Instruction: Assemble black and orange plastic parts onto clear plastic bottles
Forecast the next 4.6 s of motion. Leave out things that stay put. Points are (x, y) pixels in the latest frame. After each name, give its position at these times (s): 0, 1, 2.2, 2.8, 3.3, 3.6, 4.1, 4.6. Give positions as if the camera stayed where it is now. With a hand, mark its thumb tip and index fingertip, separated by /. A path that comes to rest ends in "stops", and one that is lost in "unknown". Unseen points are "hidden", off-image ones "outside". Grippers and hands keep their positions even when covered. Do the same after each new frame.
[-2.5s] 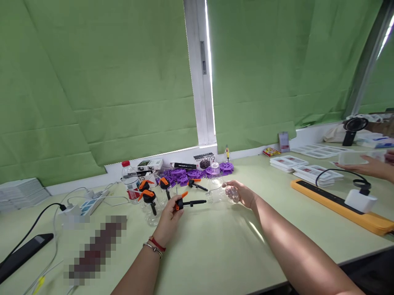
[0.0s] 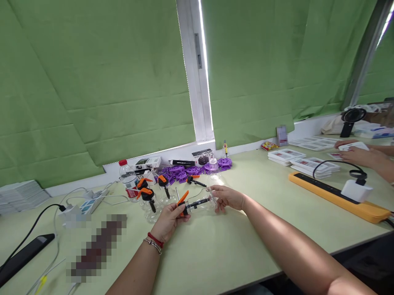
right hand: (212, 194)/(208, 192) (211, 186)/(208, 200) (211, 190)/(208, 197) (212, 189)/(207, 194) (212, 188)/(207, 193) (211, 196)/(207, 194) (212, 202)/(206, 187) (212, 194)/(206, 191)

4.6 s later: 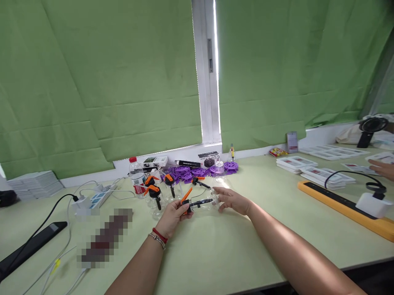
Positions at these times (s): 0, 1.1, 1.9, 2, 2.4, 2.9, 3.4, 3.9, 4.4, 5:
black and orange sprayer head: (187, 204) (188, 205) (187, 205) (187, 204) (187, 195) (194, 191) (186, 184) (185, 174) stops
clear plastic bottle: (204, 202) (206, 204) (206, 205) (206, 204) (204, 206) (196, 207) (188, 198) (186, 187) stops
black and orange sprayer head: (196, 181) (196, 181) (196, 181) (196, 181) (196, 181) (196, 181) (196, 181) (196, 181) (204, 179) (198, 212)
left hand: (191, 204)/(190, 205) (190, 205)/(191, 205) (191, 204)/(191, 206) (191, 204)/(191, 206) (188, 201)/(185, 195) (197, 210)/(187, 188) (196, 209)/(198, 203) (197, 215)/(197, 208) (195, 204)/(192, 200) (201, 209)/(199, 204)
right hand: (218, 195)/(212, 192) (215, 194)/(211, 194) (215, 200)/(209, 194) (215, 200)/(209, 194) (213, 212)/(206, 197) (205, 219)/(201, 200) (211, 191)/(212, 182) (210, 190)/(205, 190) (218, 181)/(217, 181) (215, 193)/(210, 191)

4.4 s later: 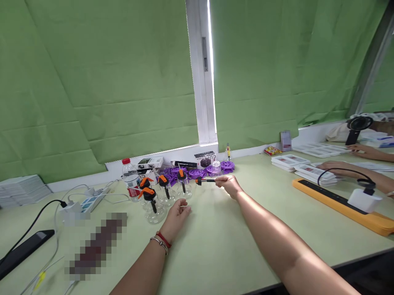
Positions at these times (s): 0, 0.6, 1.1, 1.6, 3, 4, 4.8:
black and orange sprayer head: (200, 180) (194, 216) (190, 218) (182, 211) (182, 208) stops
clear plastic bottle: (216, 168) (216, 168) (217, 168) (215, 188) (203, 206) (202, 208) (201, 204)
left hand: (191, 206)/(189, 202) (198, 212)/(195, 206) (197, 217)/(195, 208) (190, 210)/(180, 195) (190, 207)/(187, 206) (188, 206)/(188, 207) (186, 205)/(185, 205)
right hand: (215, 181)/(214, 181) (212, 194)/(207, 192) (216, 173)/(218, 165) (215, 195)/(215, 182) (216, 219)/(202, 196) (210, 191)/(206, 196) (211, 189)/(212, 202)

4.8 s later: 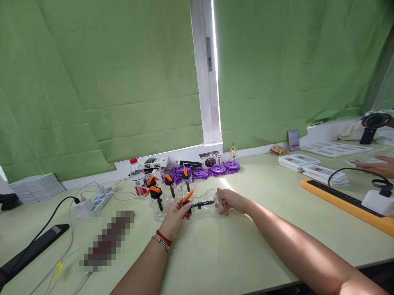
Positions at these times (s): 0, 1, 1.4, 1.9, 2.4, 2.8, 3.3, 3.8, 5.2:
right hand: (216, 188)/(217, 201) (217, 198)/(211, 191) (217, 191)/(211, 193) (216, 192)/(212, 197) (217, 189)/(217, 209) (216, 195)/(212, 201) (216, 204)/(210, 192) (217, 208)/(209, 187) (214, 206)/(207, 194)

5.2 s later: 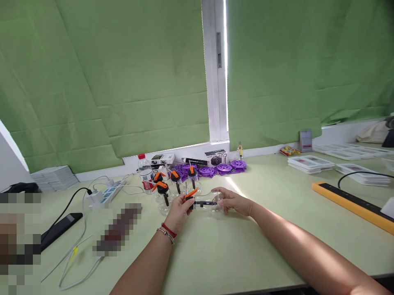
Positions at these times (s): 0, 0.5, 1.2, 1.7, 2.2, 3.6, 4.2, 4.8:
black and orange sprayer head: (190, 201) (208, 178) (218, 172) (223, 168) stops
clear plastic bottle: (209, 202) (220, 194) (222, 186) (224, 182) stops
clear bottle with black and orange sprayer: (165, 198) (165, 198) (166, 198) (202, 199) (214, 203) (186, 212) stops
left hand: (196, 198)/(194, 200) (197, 202)/(188, 184) (173, 199)/(163, 198) (204, 209)/(197, 200) (212, 218)/(208, 204) (188, 204)/(189, 194) (189, 191)/(190, 200) (188, 193)/(189, 201)
right hand: (219, 203)/(213, 191) (220, 202)/(221, 183) unknown

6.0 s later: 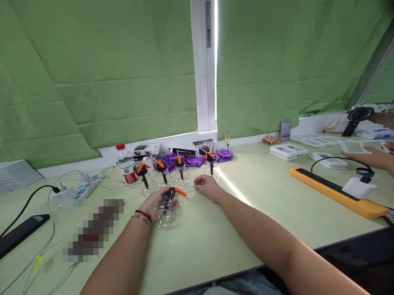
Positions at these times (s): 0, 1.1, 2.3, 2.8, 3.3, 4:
clear bottle with black and orange sprayer: (167, 208) (161, 201) (177, 191) (180, 189) stops
left hand: (171, 187)/(173, 194) (157, 183)/(163, 184) (163, 177)/(166, 179) (164, 175)/(166, 188) (162, 178)/(164, 187) (161, 175)/(162, 188)
right hand: (193, 187)/(195, 183) (194, 191)/(188, 186) (188, 182)/(185, 186) (190, 203)/(186, 175) (195, 179)/(189, 172) (193, 191)/(181, 181)

